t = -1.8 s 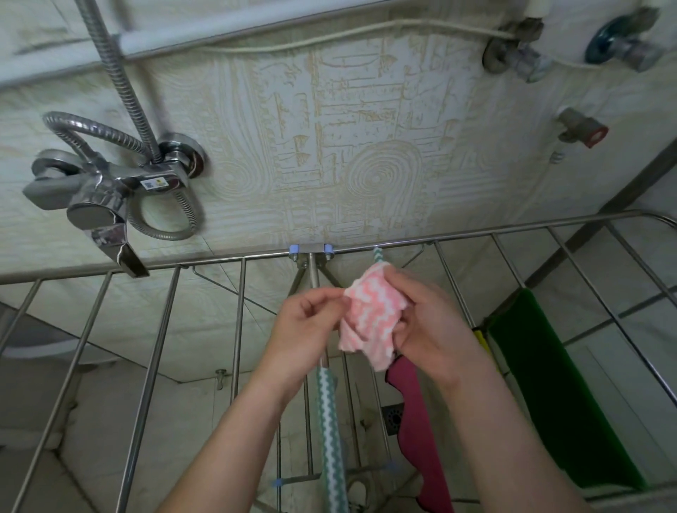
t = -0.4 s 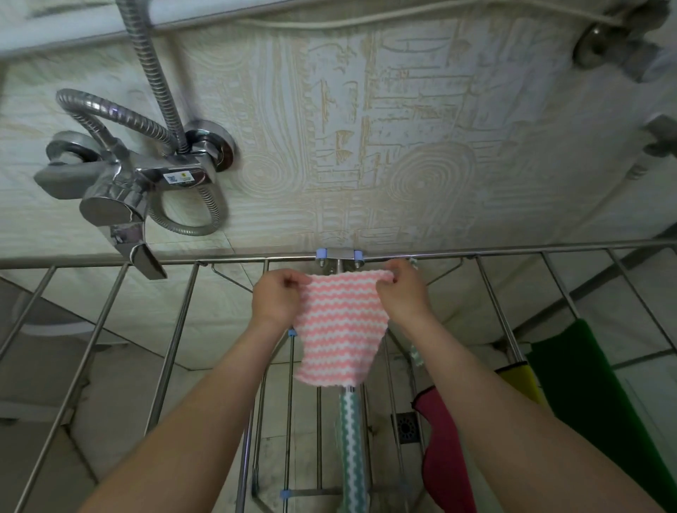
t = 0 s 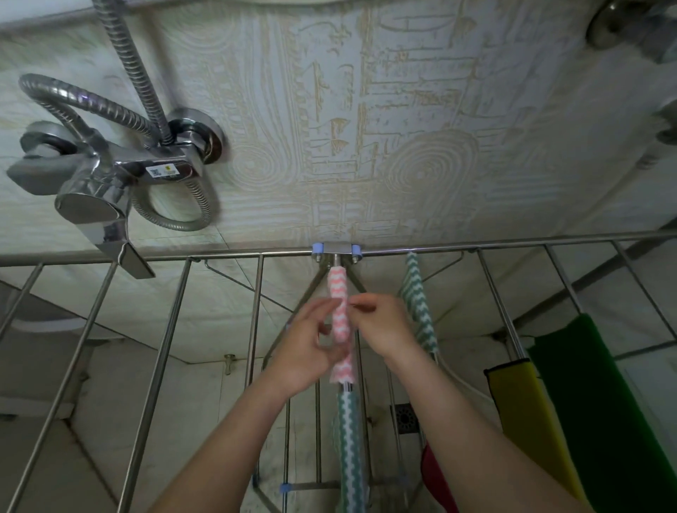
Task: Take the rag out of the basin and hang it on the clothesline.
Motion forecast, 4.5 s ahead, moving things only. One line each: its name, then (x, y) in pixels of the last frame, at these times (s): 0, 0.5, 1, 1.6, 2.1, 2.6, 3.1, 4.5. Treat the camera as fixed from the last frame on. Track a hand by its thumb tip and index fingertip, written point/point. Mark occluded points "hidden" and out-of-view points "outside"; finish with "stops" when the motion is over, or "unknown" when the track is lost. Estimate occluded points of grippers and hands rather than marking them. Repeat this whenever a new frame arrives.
pink zigzag rag: (338, 317) (338, 301) (338, 296) (337, 287) stops
left hand: (352, 347)/(345, 301) (353, 338)/(336, 286) (354, 338)/(343, 280) (357, 350)/(346, 304) (426, 449)/(451, 458) outside unknown
right hand: (345, 304)/(341, 300) (421, 331)/(426, 332) (427, 334)/(429, 341) (446, 356)/(444, 356) outside unknown

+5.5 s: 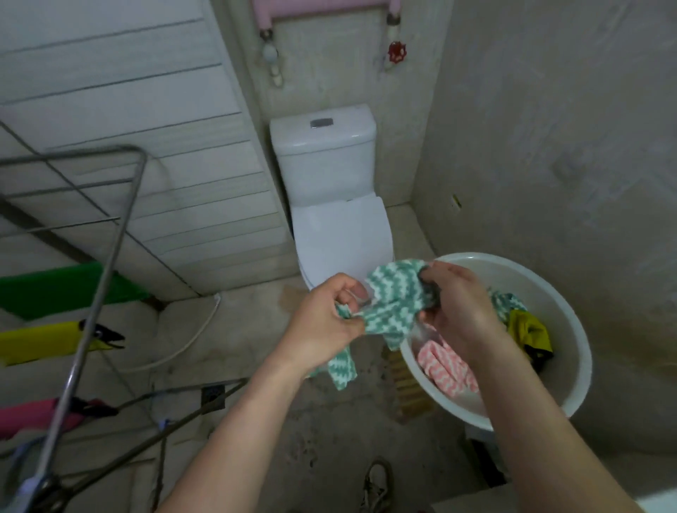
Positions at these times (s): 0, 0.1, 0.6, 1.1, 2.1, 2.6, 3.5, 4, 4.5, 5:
green zigzag rag: (396, 298) (338, 317) outside outside outside outside outside outside outside outside
green zigzag rag: (341, 365) (275, 381) outside outside outside outside outside outside outside outside
left hand: (360, 321)/(367, 303) (317, 323)/(328, 302) (59, 340)/(42, 352) outside outside outside outside outside outside outside
right hand: (415, 270)/(405, 273) (350, 268)/(349, 284) (42, 335)/(39, 321) outside outside outside outside outside outside outside

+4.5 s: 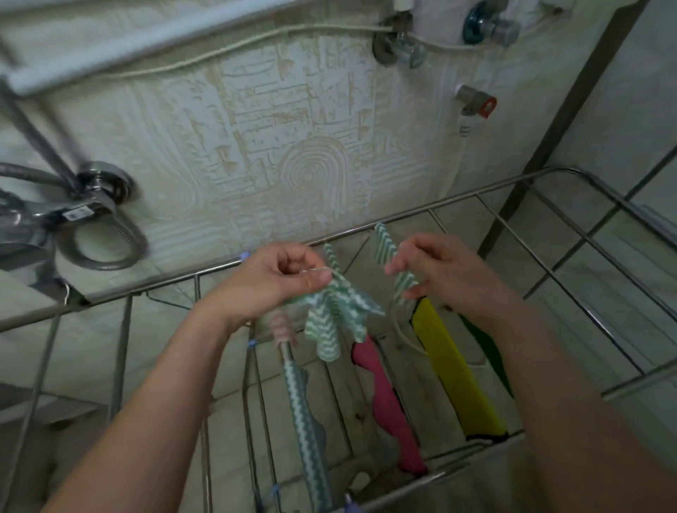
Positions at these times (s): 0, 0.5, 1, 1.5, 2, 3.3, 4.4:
green zigzag rag: (333, 314) (234, 401) (156, 369) (213, 345) (207, 321) (204, 305) (204, 305)
left hand: (336, 282)/(328, 285) (218, 348)/(215, 358) (48, 378)/(64, 349) (167, 344)/(170, 314) (181, 328)/(181, 292) (234, 326)/(245, 318) outside
right hand: (397, 247)/(392, 270) (246, 378)/(261, 383) (198, 331)/(189, 330) (231, 294)/(249, 278) (193, 325)/(198, 334) (303, 371)/(300, 343) outside

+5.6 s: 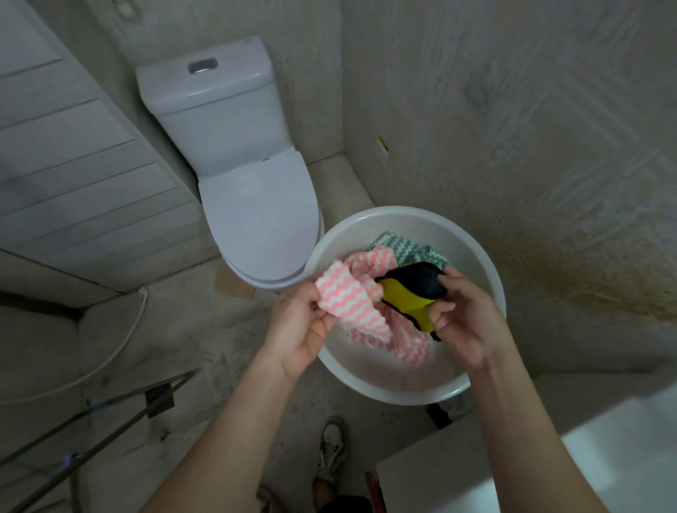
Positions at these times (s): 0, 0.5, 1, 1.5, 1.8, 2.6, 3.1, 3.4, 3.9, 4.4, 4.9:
yellow and black rag: (413, 294) (382, 301) (220, 283) outside outside hidden hidden hidden hidden outside outside
pink zigzag rag: (349, 301) (313, 345) (77, 327) outside outside hidden hidden hidden hidden outside outside
left hand: (330, 293)/(344, 274) (367, 269)/(373, 250) (26, 174)/(65, 204) outside outside unknown
right hand: (438, 281)/(444, 270) (372, 271)/(359, 243) (312, 261)/(285, 258) outside outside unknown

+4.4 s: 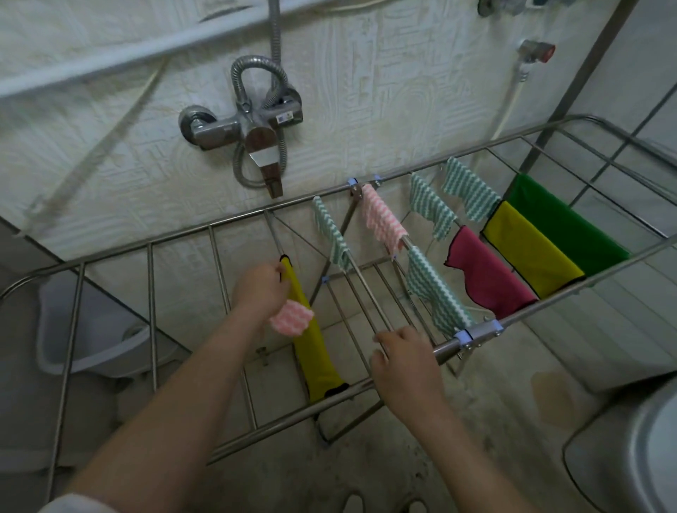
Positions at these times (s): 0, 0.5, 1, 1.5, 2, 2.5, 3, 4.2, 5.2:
yellow and black rag: (311, 338) (315, 310) (309, 315) (305, 335) (324, 388) stops
pink zigzag rag: (291, 317) (274, 318) (273, 310) (274, 339) (299, 352) (317, 339) (332, 281) (383, 297) (368, 279)
left hand: (285, 277)/(283, 266) (290, 259)/(287, 263) (290, 259)/(281, 249) (292, 287)/(298, 273) (311, 308)/(320, 256) (320, 312)/(335, 292) (304, 230)/(310, 228) (389, 311)/(367, 270) (448, 287)/(440, 277)
right hand: (376, 344)/(375, 336) (339, 386)/(340, 385) (333, 379)/(334, 379) (317, 380)/(333, 393) (319, 303)/(302, 297) (343, 301)/(335, 299) (367, 293)/(370, 321) (386, 334)/(397, 335) (488, 343)/(479, 332)

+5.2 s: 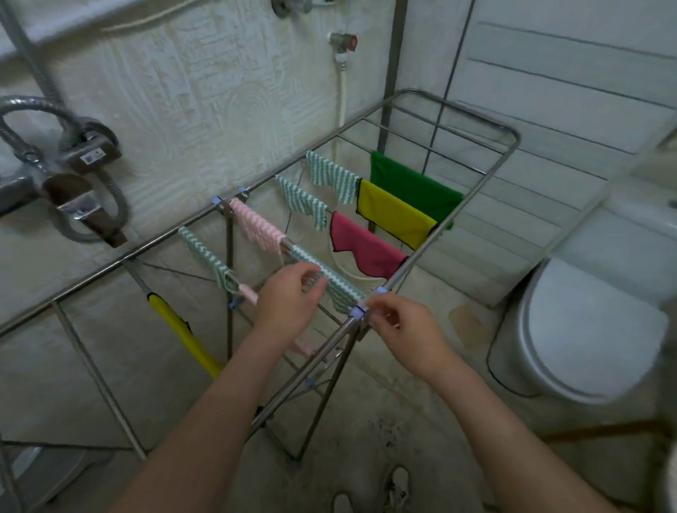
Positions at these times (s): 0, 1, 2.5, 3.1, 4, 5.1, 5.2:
green zigzag rag: hidden outside outside (565, 207) (426, 111) (373, 130) (376, 133)
pink zigzag rag: hidden outside outside (467, 266) (371, 148) (348, 145) (347, 145)
left hand: (326, 276)/(319, 268) outside outside (521, 240)/(518, 216) (386, 114)/(386, 111) (342, 117)/(343, 112) (351, 120)/(349, 108)
right hand: (371, 312)/(363, 306) outside outside (649, 172)/(615, 181) (449, 90)/(444, 99) (383, 135)/(379, 129) (387, 142)/(383, 141)

